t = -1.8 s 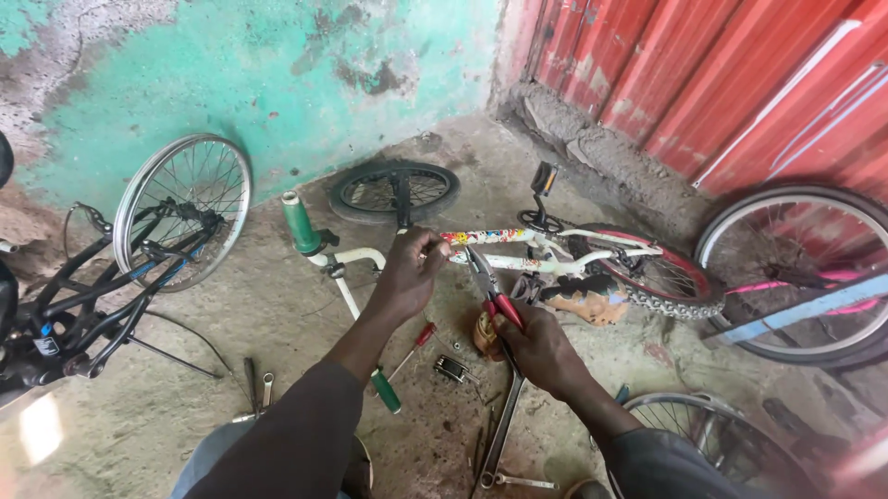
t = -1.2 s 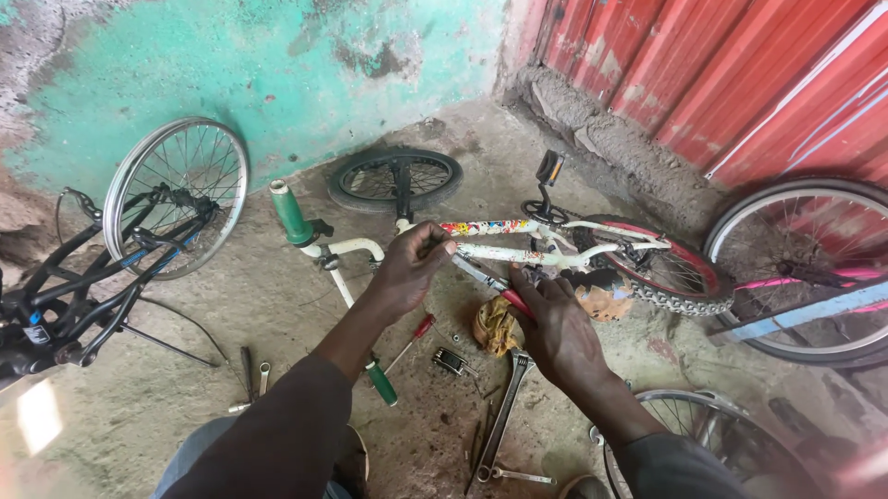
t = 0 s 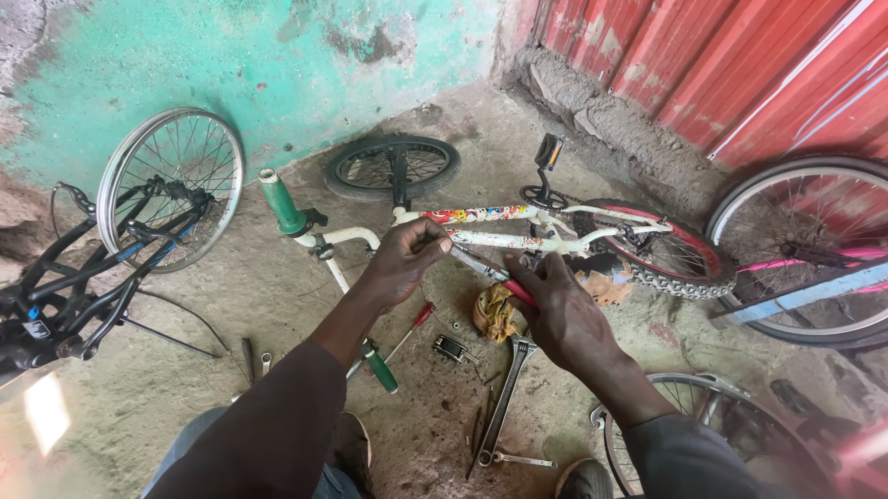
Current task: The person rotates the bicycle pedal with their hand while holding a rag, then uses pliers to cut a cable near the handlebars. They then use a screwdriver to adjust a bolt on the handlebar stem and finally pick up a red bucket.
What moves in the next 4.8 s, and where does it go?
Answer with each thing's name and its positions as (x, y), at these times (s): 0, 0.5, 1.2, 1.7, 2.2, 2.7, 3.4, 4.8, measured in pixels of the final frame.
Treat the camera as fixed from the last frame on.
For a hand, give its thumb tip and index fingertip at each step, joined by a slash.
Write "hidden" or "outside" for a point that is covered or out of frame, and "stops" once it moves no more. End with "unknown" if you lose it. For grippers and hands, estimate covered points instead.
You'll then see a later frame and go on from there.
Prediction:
red-handled pliers: (505, 280) (498, 304) (498, 316) (494, 323) (484, 328) (490, 324) (496, 297) (522, 295)
thin brake cable: (447, 241) (454, 246) (454, 264) (450, 270) (445, 271) (449, 272) (452, 241) (450, 256)
left hand: (449, 244)/(449, 246) (453, 242)/(453, 246) (456, 261)/(454, 264) (453, 273)/(449, 276) (448, 269)/(444, 273) (449, 269)/(447, 273) (448, 237)/(451, 246) (443, 258)/(449, 262)
right hand: (513, 297)/(507, 262) (500, 324)/(492, 338) (499, 334)/(497, 349) (495, 343)/(496, 361) (489, 341)/(481, 365) (487, 347)/(491, 368) (503, 322)/(487, 333) (528, 312)/(524, 288)

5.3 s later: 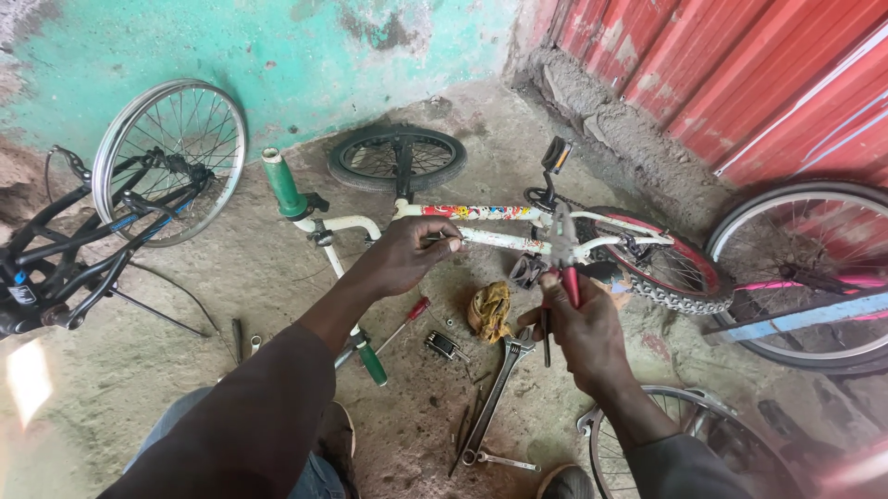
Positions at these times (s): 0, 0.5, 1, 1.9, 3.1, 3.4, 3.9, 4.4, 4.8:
red-handled pliers: (563, 269) (530, 278) (523, 273) (538, 282) (532, 285) (533, 283) (531, 290) stops
thin brake cable: (458, 241) (469, 253) (467, 251) (479, 255) (474, 260) stops
left hand: (451, 244)/(460, 246) (457, 250)/(464, 253) (453, 250)/(463, 254) (469, 251)/(475, 256) (466, 260)/(471, 268) (464, 258)/(469, 267) (462, 265)/(469, 272) (461, 256)/(468, 262) (462, 265)/(470, 267)
right hand: (550, 277)/(544, 296) (536, 304)/(540, 289) (537, 297)/(543, 282) (543, 305)/(558, 297) (544, 310)/(562, 305) (541, 306)/(557, 295) (538, 314)/(553, 312) (530, 324)/(544, 322) (532, 322)/(547, 317)

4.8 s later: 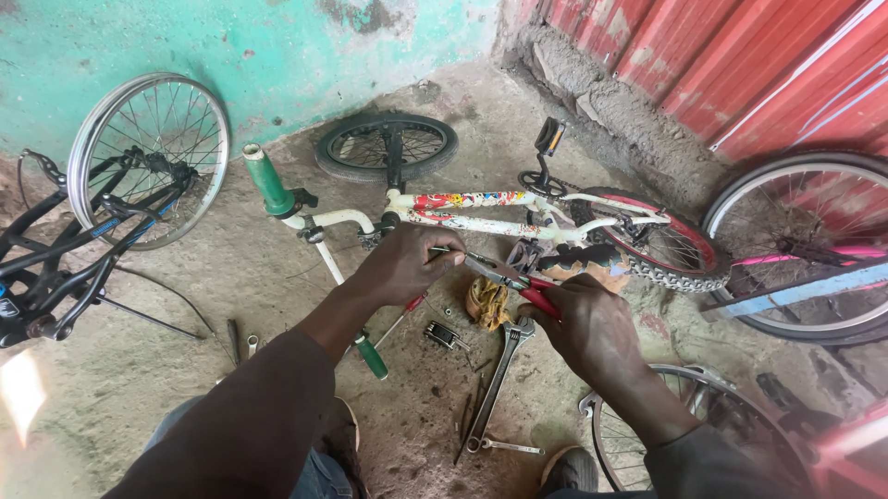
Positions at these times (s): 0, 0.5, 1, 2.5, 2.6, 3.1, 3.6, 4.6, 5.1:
red-handled pliers: (520, 284) (528, 288) (532, 273) (534, 289) (517, 313) (471, 355) stops
thin brake cable: (463, 254) (468, 246) (469, 241) (458, 241) (458, 264) (414, 270) stops
left hand: (452, 259)/(460, 261) (460, 245)/(468, 253) (464, 240)/(471, 252) (450, 252)/(460, 261) (453, 264)/(462, 274) (471, 301)/(467, 309) (387, 254)/(356, 240) (428, 393)/(425, 400) (429, 377)/(431, 384)
right hand: (526, 314)/(542, 308) (525, 317)/(544, 327) (527, 300)/(543, 289) (538, 307)/(548, 304) (525, 332)/(535, 334) (469, 326)/(472, 309) (482, 314)/(483, 310) (448, 370)/(442, 366) (459, 369)/(462, 366)

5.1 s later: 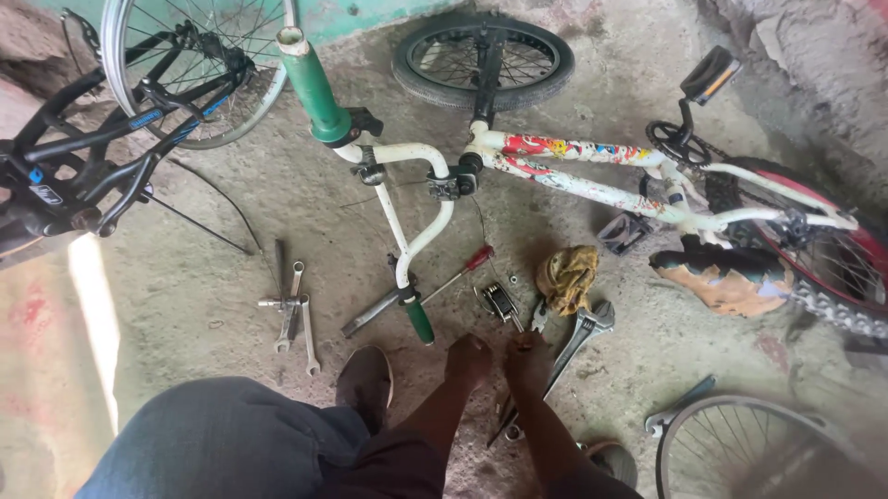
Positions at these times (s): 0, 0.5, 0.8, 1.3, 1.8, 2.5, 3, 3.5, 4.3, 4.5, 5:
yellow rag: (570, 279) (570, 279) (570, 279) (570, 279) (570, 279) (544, 284) (567, 297) (625, 328) (615, 336) stops
small silver combination wrench: (563, 449) (563, 449) (529, 427) (560, 413) (557, 393) stops
left hand: (476, 342)/(476, 348) (481, 373)/(486, 369) (481, 398)/(481, 403) (512, 415)/(513, 421) (491, 374)/(484, 373) (513, 280)/(509, 275) (521, 289)/(520, 272) (492, 305)/(493, 299) (426, 295)/(411, 288) (416, 296)/(410, 298) (429, 292)/(418, 288)
right hand: (513, 343)/(516, 341) (552, 396)/(549, 396) (548, 432)/(547, 437) (513, 424)/(517, 432) (551, 352)/(557, 369) (519, 296)/(555, 259) (555, 300)/(584, 280) (605, 323)/(624, 333) (523, 381)/(517, 373) (525, 376)/(517, 372) (511, 379)/(507, 375)

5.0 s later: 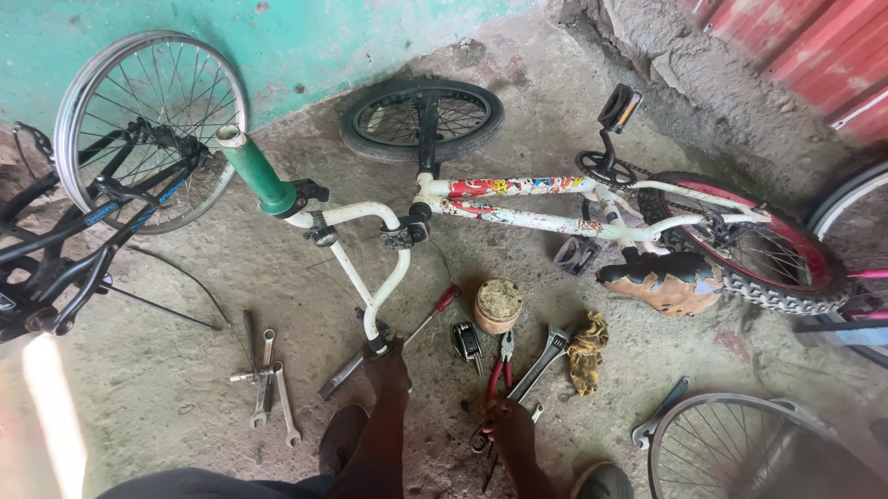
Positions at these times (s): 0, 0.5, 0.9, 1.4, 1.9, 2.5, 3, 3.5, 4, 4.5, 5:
thin brake cable: (445, 261) (445, 261) (445, 261) (445, 261) (445, 261) (445, 261) (445, 261) (445, 261) (456, 264) (469, 268) (486, 273)
left hand: (400, 336)/(389, 333) (354, 347)/(370, 338) (337, 320)/(364, 316) (355, 304)/(359, 296) (336, 299)/(342, 295) (345, 305)/(353, 300) (339, 302)/(348, 296) (341, 303)/(351, 290) (324, 294)/(337, 278) (426, 303)/(440, 310) (435, 310)/(432, 313)
right hand: (492, 409)/(488, 406) (480, 405)/(475, 397) (482, 407)/(477, 401) (438, 390)/(435, 376) (358, 363)/(371, 329) (379, 361)/(390, 349) (383, 364)/(385, 349) (382, 369)/(389, 344) (380, 381)/(401, 338) (456, 243)/(443, 244) (534, 309)/(538, 314)

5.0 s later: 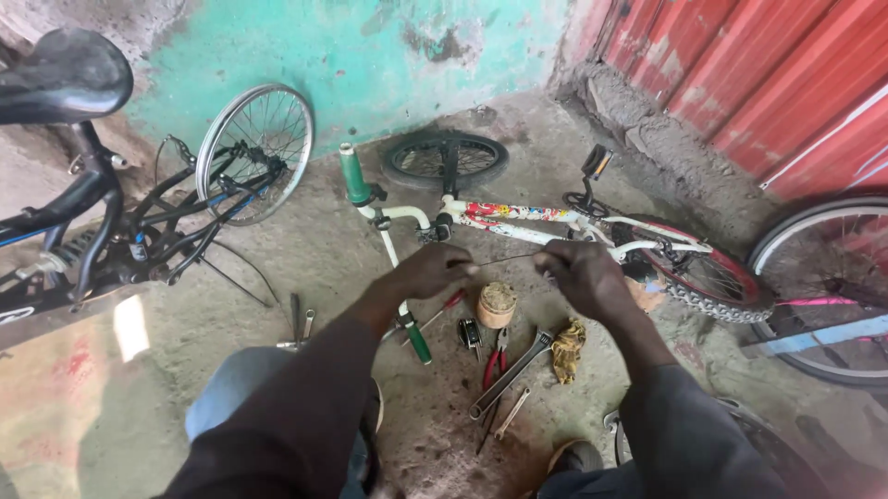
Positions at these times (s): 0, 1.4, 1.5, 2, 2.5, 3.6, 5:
thin brake cable: (506, 258) (444, 290) (444, 292) (444, 289) (440, 290) (447, 289) (556, 241)
left hand: (475, 267)/(471, 273) (417, 292)/(424, 278) (426, 289)/(435, 279) (435, 281)/(440, 283) (438, 275)/(439, 285) (445, 282)/(440, 284) (532, 237)/(529, 242)
right hand: (538, 264)/(540, 270) (450, 291)/(447, 286) (451, 289)/(447, 286) (449, 290)/(448, 287) (442, 289)/(442, 289) (451, 288)/(453, 287) (578, 241)/(574, 245)

